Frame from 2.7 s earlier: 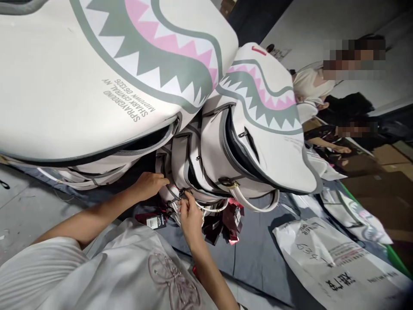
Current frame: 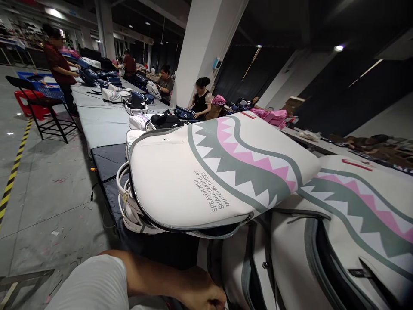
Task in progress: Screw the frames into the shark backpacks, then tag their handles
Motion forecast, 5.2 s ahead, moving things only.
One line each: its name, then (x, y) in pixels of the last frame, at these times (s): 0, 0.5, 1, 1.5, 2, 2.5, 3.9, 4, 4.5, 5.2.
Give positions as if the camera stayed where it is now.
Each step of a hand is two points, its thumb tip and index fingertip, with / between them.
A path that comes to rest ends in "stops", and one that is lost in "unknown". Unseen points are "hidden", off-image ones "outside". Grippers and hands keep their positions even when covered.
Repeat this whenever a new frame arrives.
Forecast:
left hand: outside outside (213, 309)/outside (221, 308)/outside outside outside outside outside outside outside

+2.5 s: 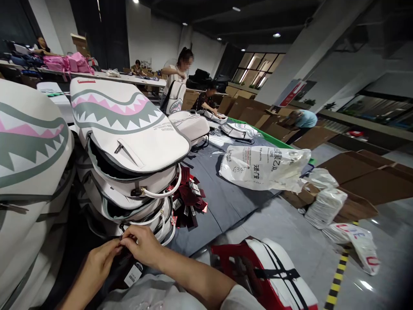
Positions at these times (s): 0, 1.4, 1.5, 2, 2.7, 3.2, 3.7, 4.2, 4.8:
bundle of red hang tags: (188, 200) (188, 200) (187, 198) (190, 201) (195, 199) (194, 210) stops
left hand: (121, 245)/(123, 245) (141, 256)/(136, 249) (174, 239)/(175, 232) (183, 190)/(181, 187) (187, 191)/(183, 188) unknown
right hand: (121, 243)/(121, 244) (178, 212)/(169, 216) (185, 191)/(178, 193) (183, 185)/(183, 187) (191, 182)/(192, 184) (210, 182)/(208, 182) (165, 219)/(157, 209) (127, 209)/(133, 201) (137, 200)/(140, 200)

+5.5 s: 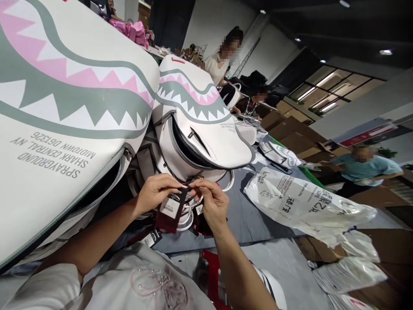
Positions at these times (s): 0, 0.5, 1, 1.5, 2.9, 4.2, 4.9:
dark red hang tag with barcode card: (171, 209) (175, 201) (174, 203) (173, 206) hidden (181, 208) (171, 198)
thin red tag string: (185, 185) hidden hidden hidden hidden (210, 187) (198, 187)
left hand: (179, 188)/(181, 187) (186, 186)/(188, 187) (182, 186)/(188, 190) (182, 188)/(184, 191) (183, 189)/(183, 192) (197, 184)/(185, 177) (192, 173)/(181, 170)
right hand: (201, 184)/(193, 186) (197, 183)/(192, 183) (200, 190)/(187, 190) (195, 191)/(187, 192) (198, 191)/(190, 195) (231, 197)/(224, 197) (209, 191)/(204, 188)

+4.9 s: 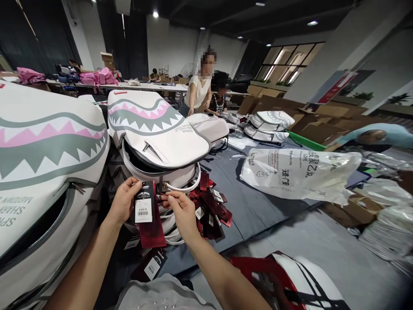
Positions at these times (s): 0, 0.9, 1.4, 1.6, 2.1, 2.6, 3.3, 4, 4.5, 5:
dark red hang tag with barcode card: (146, 214) (193, 221) (260, 199) (262, 191) (245, 202) (241, 196) (245, 200) (245, 200) (245, 200) (247, 202)
small gray and red hang tag: hidden hidden hidden hidden (236, 194) (228, 197) (227, 194) (221, 197) stops
thin red tag string: (158, 195) hidden hidden (268, 167) (269, 179) (269, 187) (352, 200) outside (411, 210) (412, 223)
left hand: (146, 183)/(142, 184) (195, 186)/(188, 186) (274, 170)/(264, 171) (269, 162)/(255, 165) (275, 165)/(263, 168) (257, 174)/(248, 175) (288, 195)/(269, 197) (278, 219)/(265, 221) (250, 200)/(244, 197) (243, 194)/(238, 192)
right hand: (168, 195)/(166, 194) (236, 215)/(205, 201) (295, 194)/(287, 195) (290, 186)/(280, 183) (253, 193)/(251, 194) (256, 193)/(252, 188) (356, 194)/(343, 195) outside (409, 201)/(396, 204) outside/(400, 222)

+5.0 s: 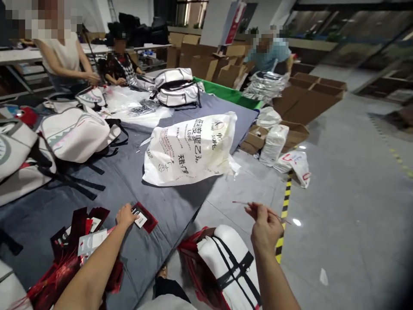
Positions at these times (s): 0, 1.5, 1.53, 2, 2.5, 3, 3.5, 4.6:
white printed plastic sack: (190, 151) (181, 163) (181, 164) (186, 163) (163, 172) stops
bundle of red hang tags: (77, 254) (77, 254) (77, 254) (77, 254) (75, 288) (93, 273) hidden (71, 277)
right hand: (262, 203)/(255, 205) (190, 190)/(190, 192) (191, 189)/(192, 191) (186, 173)/(191, 176) (79, 259)/(82, 256) (56, 273)/(57, 263) (56, 234)/(63, 232) unknown

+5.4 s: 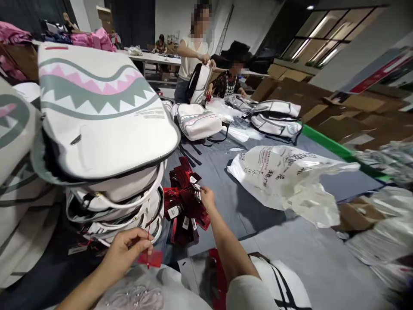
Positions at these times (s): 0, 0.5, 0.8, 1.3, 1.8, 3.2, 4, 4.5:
red hang tag set with string: (150, 257) (197, 205) (198, 198) (192, 218) (147, 251) (28, 272) (53, 216) (23, 243)
shiny red foil card: hidden (188, 162) (195, 155) (198, 186) (155, 251) hidden hidden (8, 261)
left hand: (152, 239)/(151, 246) (191, 195)/(188, 201) (196, 191)/(195, 196) (190, 204)/(196, 197) (134, 255)/(149, 247) (32, 255)/(51, 249) (51, 216)/(73, 203) (40, 213)/(46, 212)
right hand: (196, 187)/(198, 187) (191, 165)/(194, 165) (195, 160)/(194, 163) (206, 180)/(200, 178) (158, 232)/(153, 234) (55, 236)/(66, 225) (84, 206)/(92, 200) (47, 211)/(61, 207)

